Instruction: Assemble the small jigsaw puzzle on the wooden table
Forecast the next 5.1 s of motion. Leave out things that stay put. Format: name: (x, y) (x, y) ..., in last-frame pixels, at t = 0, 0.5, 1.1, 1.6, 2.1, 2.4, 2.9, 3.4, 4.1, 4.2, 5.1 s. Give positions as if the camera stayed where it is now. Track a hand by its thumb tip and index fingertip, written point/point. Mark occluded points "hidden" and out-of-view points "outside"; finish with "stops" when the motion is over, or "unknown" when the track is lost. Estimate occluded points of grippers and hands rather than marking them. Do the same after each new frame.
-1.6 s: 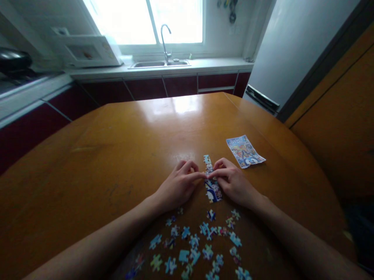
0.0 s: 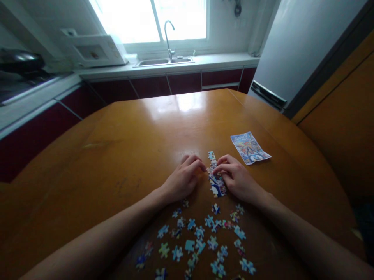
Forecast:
multicolored puzzle piece: (235, 216) (235, 216) (235, 216) (235, 216) (235, 216) (235, 215) (233, 178) (207, 162) (208, 162) (208, 163) (209, 167)
left hand: (192, 175)/(204, 173) (187, 172)/(197, 168) (187, 168)/(195, 165) (187, 168)/(196, 165) (188, 168)/(195, 165) (188, 168)/(196, 165) (193, 169)/(201, 169) (199, 169)/(204, 168) (198, 167)/(203, 168) (198, 168)/(203, 168) (201, 173)/(212, 169)
right hand: (221, 172)/(212, 177) (227, 165)/(220, 164) (221, 169)/(217, 168) (228, 163)/(223, 163) (230, 179)/(227, 183) (245, 209)/(240, 211) (232, 179)/(232, 183) (207, 162)/(208, 163) (209, 162)/(208, 164) (208, 163)/(208, 164) (221, 149)/(215, 151)

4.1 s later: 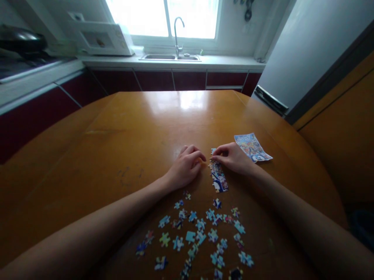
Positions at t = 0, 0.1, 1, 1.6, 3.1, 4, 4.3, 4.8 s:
left hand: (201, 163)/(206, 163) (201, 163)/(206, 164) (204, 168)/(215, 165) (204, 169)/(215, 165) (203, 169)/(213, 166) (200, 156)/(204, 156) stops
right hand: (212, 158)/(211, 160) (211, 159)/(211, 160) (225, 147)/(218, 148) (221, 158)/(214, 164) (220, 158)/(213, 166) (231, 146)/(225, 151) stops

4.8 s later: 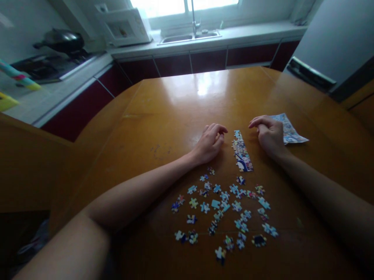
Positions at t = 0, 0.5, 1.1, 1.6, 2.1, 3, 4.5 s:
light blue patterned puzzle piece: (247, 215) (247, 215) (247, 215) (247, 215) (247, 215) (235, 138) (236, 142)
left hand: (222, 135)/(227, 134) (221, 135)/(226, 134) (221, 136)/(226, 135) (222, 137)/(227, 135) (222, 136)/(227, 135) (232, 141)/(233, 141) (234, 144)/(231, 142)
right hand: (258, 125)/(250, 129) (260, 125)/(251, 128) (260, 125)/(250, 127) (254, 125)/(246, 126) (264, 193)/(257, 195) (237, 141)/(235, 141) (241, 145)/(239, 146)

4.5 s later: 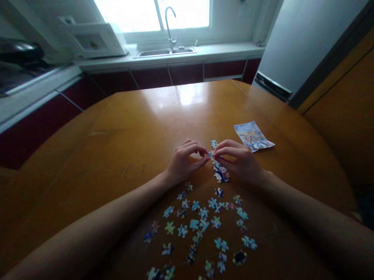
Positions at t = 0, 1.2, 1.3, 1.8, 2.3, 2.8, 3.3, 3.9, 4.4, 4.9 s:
left hand: (210, 157)/(207, 155) (207, 157)/(212, 151) (207, 156)/(212, 150) (204, 156)/(211, 150) (204, 158)/(211, 152) (205, 157)/(209, 151) (203, 158)/(211, 152) (204, 158)/(212, 153) (194, 148)/(200, 145) (195, 150)/(202, 147)
right hand: (216, 158)/(214, 159) (221, 149)/(212, 153) (221, 149)/(213, 153) (223, 146)/(214, 148) (220, 147)/(213, 151) (221, 147)/(213, 151) (219, 148)/(212, 153) (224, 145)/(218, 150) (232, 141)/(226, 147) (218, 164)/(210, 163)

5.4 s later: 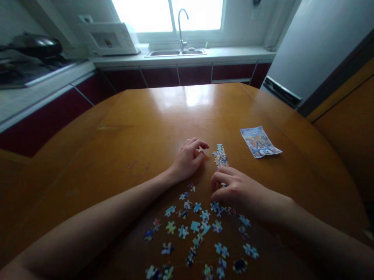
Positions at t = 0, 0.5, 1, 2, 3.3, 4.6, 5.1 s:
light blue puzzle piece: (205, 215) (205, 215) (205, 215) (205, 215) (208, 214) (216, 152) (215, 151)
right hand: (216, 201)/(215, 205) (219, 202)/(218, 210) (221, 186)/(217, 192) (219, 181)/(216, 185) (212, 216)/(208, 216) (228, 159)/(215, 155) (226, 158)/(214, 153)

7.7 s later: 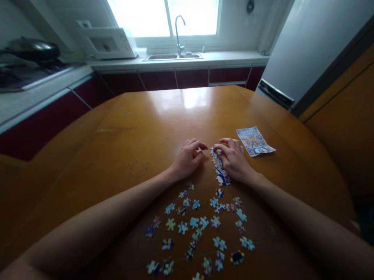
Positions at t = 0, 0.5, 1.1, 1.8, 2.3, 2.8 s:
right hand: (221, 152)/(213, 151) (225, 149)/(218, 149) (227, 150)/(220, 151) (233, 153)/(229, 153) (251, 201)/(258, 210) (241, 215)/(239, 224)

